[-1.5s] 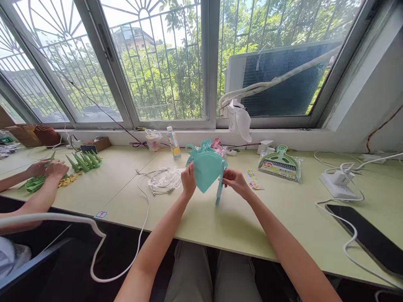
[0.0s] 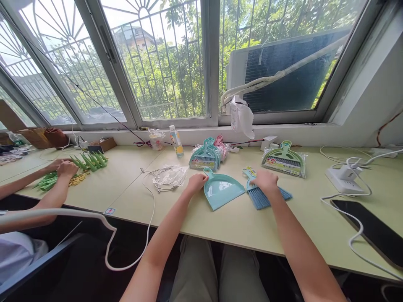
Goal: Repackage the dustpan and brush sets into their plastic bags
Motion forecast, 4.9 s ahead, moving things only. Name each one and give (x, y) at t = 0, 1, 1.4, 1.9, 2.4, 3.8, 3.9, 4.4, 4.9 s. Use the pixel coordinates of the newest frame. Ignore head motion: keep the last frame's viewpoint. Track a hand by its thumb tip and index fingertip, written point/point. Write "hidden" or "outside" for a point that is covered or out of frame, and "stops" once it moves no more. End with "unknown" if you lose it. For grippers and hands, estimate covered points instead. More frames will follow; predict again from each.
teal dustpan: (222, 190) (236, 190) (234, 189) (235, 189) (230, 181) (213, 166) (213, 167) (214, 168) (219, 169)
teal hand brush with blue bristles: (265, 193) (237, 192) (235, 192) (237, 193) (231, 183) (215, 168) (215, 168) (216, 168) (219, 169)
colorful paper label card: (252, 171) (252, 171) (252, 171) (252, 171) (252, 171) (244, 186) (241, 184) (228, 172) (224, 175)
left hand: (208, 176)/(204, 185) (215, 184)/(216, 174) (211, 181)/(218, 180) (212, 182)/(218, 181) (215, 171)/(213, 161) (213, 172)/(206, 163) (213, 172)/(206, 163) (215, 172)/(207, 162) (222, 179)/(214, 166)
right hand: (254, 180)/(259, 178) (227, 184)/(229, 183) (225, 184)/(227, 183) (226, 184)/(228, 184) (225, 174)/(227, 173) (242, 184)/(241, 178) unknown

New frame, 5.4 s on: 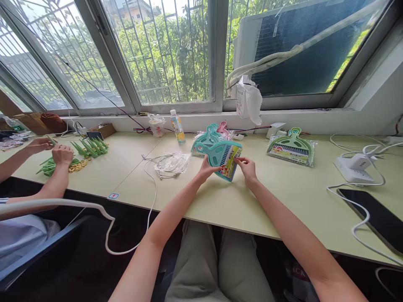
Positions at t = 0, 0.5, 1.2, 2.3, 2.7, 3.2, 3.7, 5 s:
teal dustpan: (223, 158) (221, 156) (221, 156) (231, 152) (236, 150) (227, 156) (227, 157) (225, 159)
teal hand brush with blue bristles: (224, 158) (222, 156) (222, 156) (231, 152) (237, 150) (227, 156) (227, 157) (225, 159)
colorful paper label card: (230, 161) (227, 159) (228, 158) (237, 154) (242, 151) (232, 157) stops
clear plastic bag: (173, 164) (173, 164) (173, 164) (170, 165) (192, 146) (194, 153) (198, 156) (198, 155)
left hand: (224, 168)/(217, 154) (223, 166)/(216, 154) (223, 165)/(215, 153) (186, 158)/(190, 155) (197, 158)/(204, 154) (199, 160)/(194, 158) (200, 162)/(198, 163) (193, 163)/(195, 153)
right hand: (234, 158)/(235, 160) (230, 159)/(231, 157) (230, 160)/(232, 158) (241, 156)/(243, 153) (245, 154)/(247, 152) (236, 159)/(239, 156) (235, 159)/(238, 157) (233, 160)/(236, 158)

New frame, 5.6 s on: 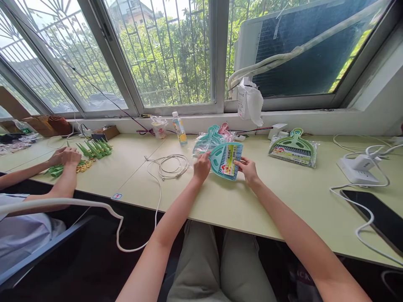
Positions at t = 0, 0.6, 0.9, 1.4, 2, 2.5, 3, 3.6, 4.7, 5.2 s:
teal dustpan: (225, 159) (224, 159) (223, 159) (222, 161) (227, 154) (228, 153) (228, 153) (234, 158) (234, 159) (230, 155)
teal hand brush with blue bristles: (225, 159) (224, 159) (223, 159) (223, 161) (227, 154) (229, 153) (228, 153) (234, 158) (234, 159) (230, 155)
colorful paper label card: (229, 160) (229, 159) (228, 160) (226, 161) (232, 155) (232, 156) (233, 157) (237, 163) (237, 164) (235, 157)
clear plastic bag: (203, 154) (203, 153) (203, 154) (212, 157) (215, 150) (223, 152) (225, 153) (232, 157) (233, 158) (229, 155)
left hand: (208, 160)/(211, 152) (208, 157)/(208, 150) (208, 156)/(205, 150) (216, 158)/(219, 154) (208, 150)/(209, 148) (219, 159)/(221, 156) (225, 166)/(222, 157) (229, 172)/(225, 158) (228, 171)/(225, 158) (228, 166)/(223, 156)
right hand: (233, 161)/(236, 158) (233, 160)/(235, 158) (232, 160)/(234, 158) (230, 162)/(232, 160) (236, 158)/(238, 156) (235, 158)/(241, 155) (236, 159)/(244, 156) (244, 156)/(250, 158) (244, 154)/(249, 157) (233, 160)/(238, 157)

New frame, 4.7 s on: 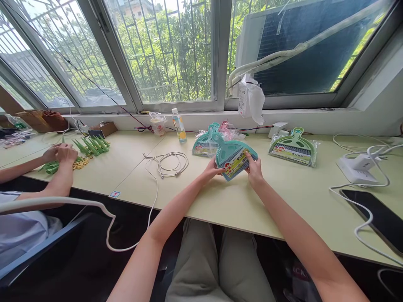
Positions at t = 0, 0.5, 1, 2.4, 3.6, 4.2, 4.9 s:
teal dustpan: (234, 158) (231, 153) (235, 151) (233, 154) (239, 150) (234, 151) (227, 153)
teal hand brush with blue bristles: (234, 158) (231, 153) (235, 151) (233, 154) (239, 150) (234, 151) (227, 153)
colorful paper label card: (237, 163) (235, 156) (238, 154) (235, 156) (241, 154) (236, 155) (228, 157)
left hand: (228, 170)/(225, 156) (228, 165)/(223, 154) (227, 161)/(209, 146) (221, 163)/(225, 162) (226, 156)/(230, 155) (228, 164)/(229, 160) (221, 162)/(221, 156)
right hand: (245, 153)/(250, 155) (233, 158)/(238, 156) (236, 157)/(242, 155) (231, 160)/(237, 158) (238, 157)/(244, 155) (234, 159)/(240, 156) (237, 158)/(235, 158)

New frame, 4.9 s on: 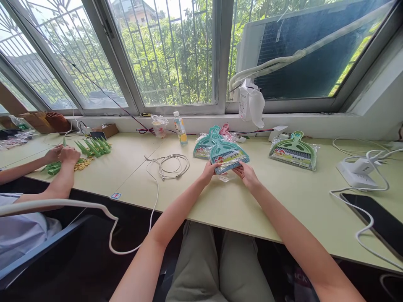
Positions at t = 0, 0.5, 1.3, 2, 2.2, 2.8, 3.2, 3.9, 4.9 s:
left hand: (222, 164)/(222, 159) (225, 164)/(224, 159) (228, 166)/(226, 159) (227, 167)/(225, 159) (222, 164)/(219, 155) (215, 163)/(214, 157) (217, 165)/(218, 163) (222, 167)/(223, 164) (222, 161)/(213, 150)
right hand: (238, 160)/(236, 161) (235, 162)/(238, 161) (235, 163)/(239, 162) (236, 163)/(239, 162) (237, 161)/(236, 160) (243, 159)/(240, 154) (248, 155)/(243, 155) (251, 154)/(247, 150) (246, 156)/(244, 159)

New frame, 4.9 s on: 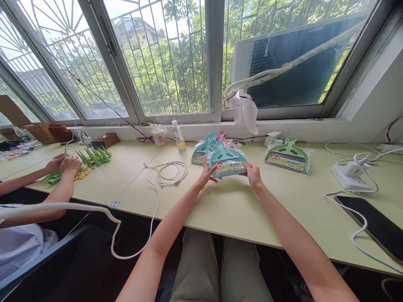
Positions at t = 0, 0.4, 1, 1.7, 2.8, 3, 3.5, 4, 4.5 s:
left hand: (219, 167)/(210, 156) (222, 169)/(223, 167) (212, 164)/(212, 158) (218, 168)/(218, 167) (215, 167)/(219, 165) (216, 167)/(216, 161) (213, 162)/(204, 155) (209, 164)/(210, 166) (210, 163)/(211, 164)
right hand: (242, 161)/(241, 164) (243, 161)/(242, 164) (238, 161)/(236, 163) (231, 167)/(234, 166) (236, 164)/(235, 165) stops

